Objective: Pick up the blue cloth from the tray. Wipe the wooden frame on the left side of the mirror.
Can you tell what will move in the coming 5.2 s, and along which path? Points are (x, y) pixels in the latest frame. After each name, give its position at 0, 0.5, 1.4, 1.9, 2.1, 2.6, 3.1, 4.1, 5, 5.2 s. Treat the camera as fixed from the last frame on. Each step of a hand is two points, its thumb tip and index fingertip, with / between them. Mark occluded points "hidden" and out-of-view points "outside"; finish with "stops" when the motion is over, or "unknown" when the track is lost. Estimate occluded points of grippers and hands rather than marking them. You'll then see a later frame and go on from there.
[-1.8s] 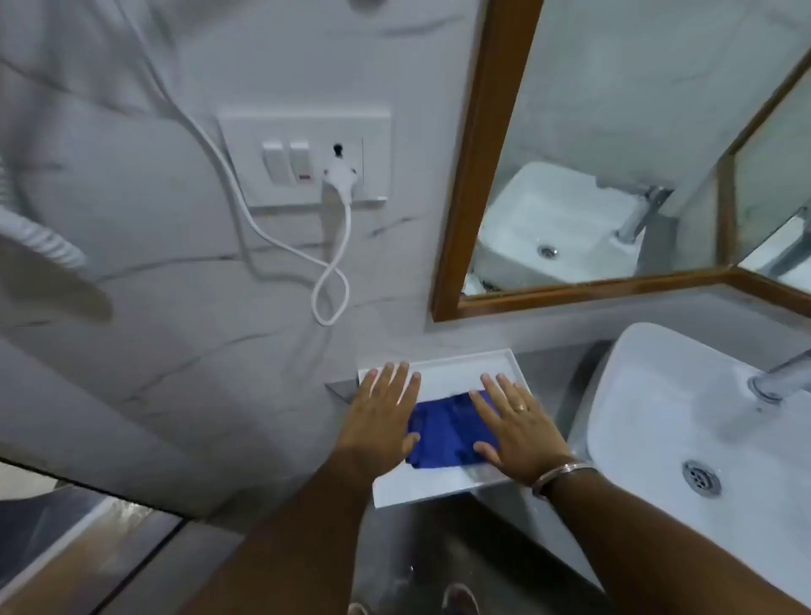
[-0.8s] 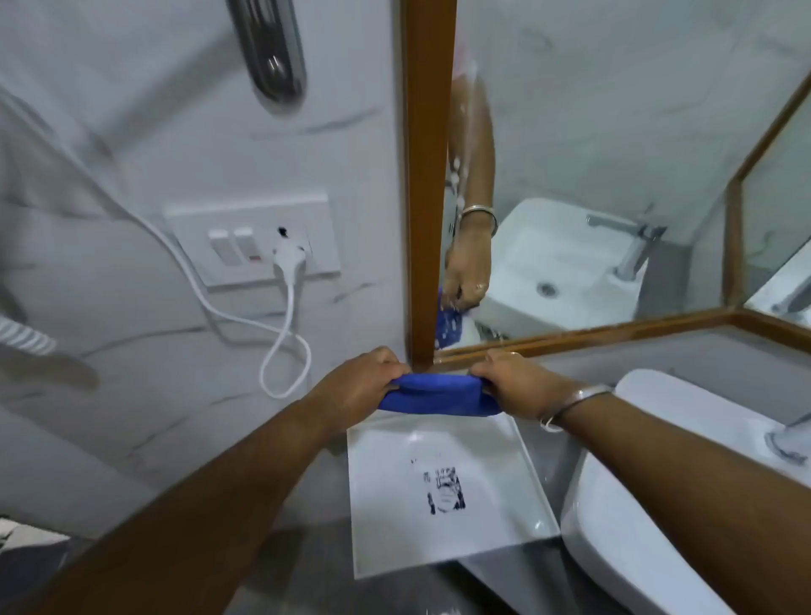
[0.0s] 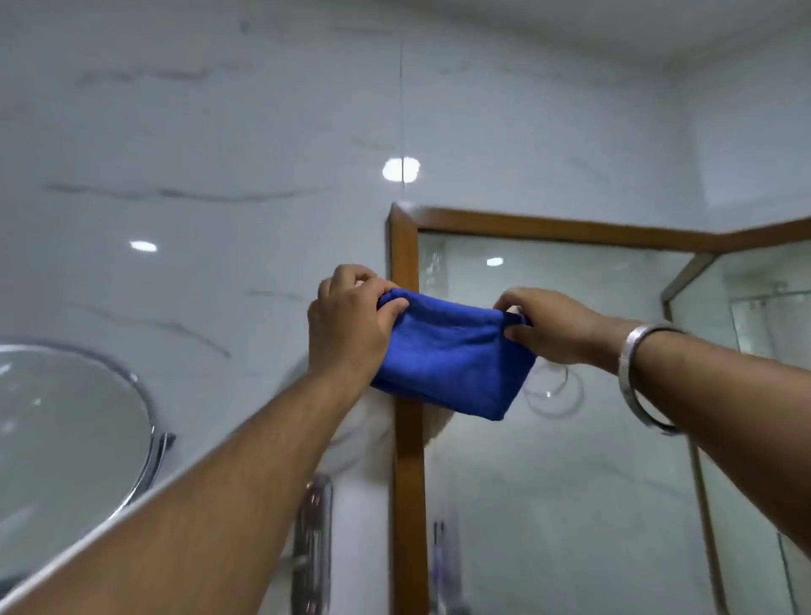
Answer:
blue cloth: (451, 355) (416, 284) (432, 401) (442, 261) (450, 266) (460, 306) (458, 295) (448, 395) (442, 303) (445, 306)
left hand: (397, 295)/(390, 291) (376, 234)/(366, 235) (352, 242)/(350, 196) (357, 243)/(348, 193) (357, 248)/(349, 198) (367, 257)/(360, 206) (380, 323)/(366, 275) stops
right hand: (508, 326)/(492, 319) (456, 250)/(447, 253) (422, 409)/(428, 360) (433, 261)/(425, 225) (433, 275)/(424, 239) (428, 318)/(425, 273) (430, 290)/(426, 245) (424, 385)/(424, 334) (427, 284)/(428, 243) (423, 285)/(429, 241)

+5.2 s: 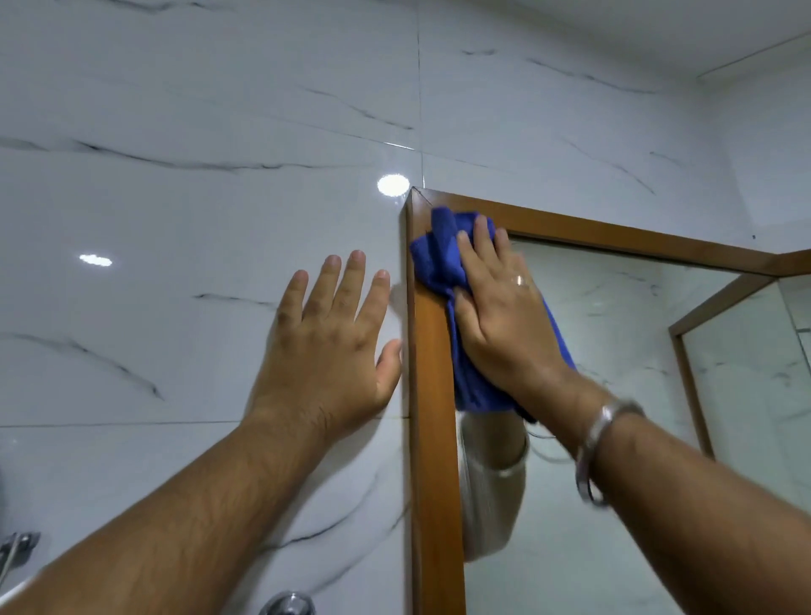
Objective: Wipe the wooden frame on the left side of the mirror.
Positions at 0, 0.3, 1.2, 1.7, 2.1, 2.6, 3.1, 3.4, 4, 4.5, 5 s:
blue cloth: (488, 317) (503, 527) (482, 580) (470, 313) outside (490, 384) outside (488, 441) outside outside outside
left hand: (392, 341)/(371, 276) (392, 343)/(372, 275) (398, 400)/(379, 325) (397, 398)/(379, 322) (401, 471)/(392, 390) (403, 473)/(395, 394) (402, 471)/(394, 393) (402, 475)/(395, 395) outside/(394, 522) outside outside
right hand: (456, 288)/(463, 229) (470, 526)/(461, 447) (471, 570)/(451, 508) (457, 293)/(460, 236) outside (462, 372)/(466, 308) outside (479, 420)/(471, 356) outside outside outside

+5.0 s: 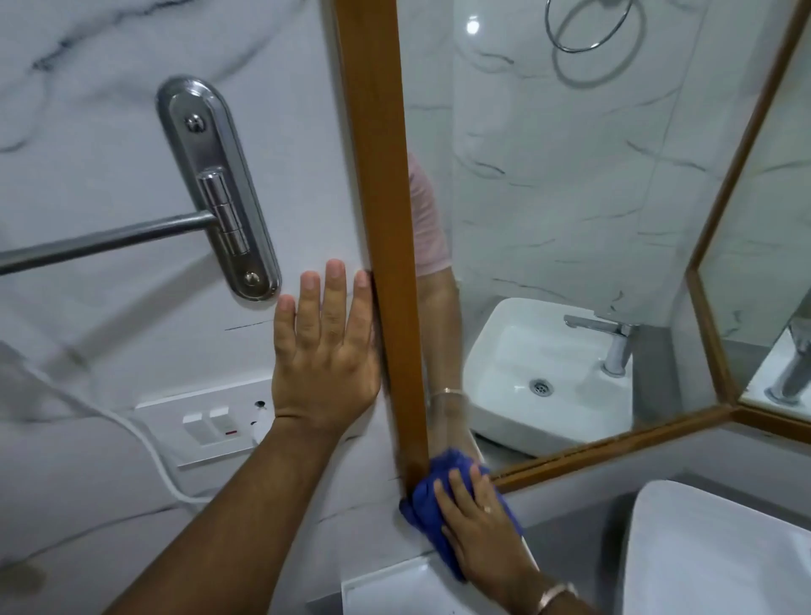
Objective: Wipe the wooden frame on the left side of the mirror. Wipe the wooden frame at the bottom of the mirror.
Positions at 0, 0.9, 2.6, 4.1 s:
blue cloth: (454, 507) (506, 455) (527, 436) hidden
left hand: (368, 321)/(353, 268) (369, 324)/(351, 273) (495, 269)/(587, 151) unknown
right hand: (444, 523)/(438, 480) (531, 441)/(558, 455) (549, 427)/(578, 438) unknown

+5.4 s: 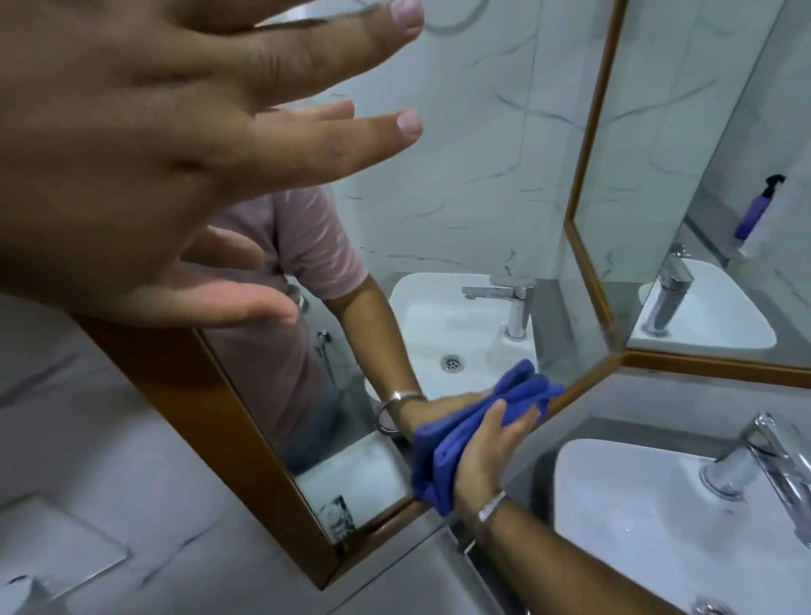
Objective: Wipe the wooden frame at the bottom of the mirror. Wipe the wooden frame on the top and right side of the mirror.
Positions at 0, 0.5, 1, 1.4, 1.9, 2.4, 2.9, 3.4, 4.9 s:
blue cloth: hidden hidden (685, 141) outside outside hidden hidden outside (389, 512)

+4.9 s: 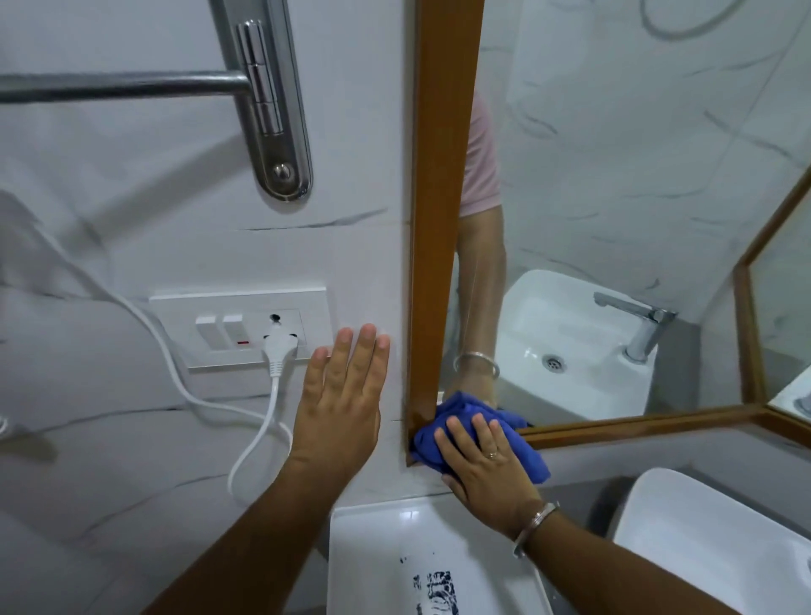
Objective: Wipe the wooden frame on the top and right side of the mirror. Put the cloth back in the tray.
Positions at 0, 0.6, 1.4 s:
blue cloth: (476, 436) (491, 456) (462, 541)
left hand: (364, 393)/(372, 332) (446, 448)/(449, 441) (404, 507)/(410, 510)
right hand: (449, 474)/(447, 433) (484, 464)/(452, 445) (499, 539)/(501, 527)

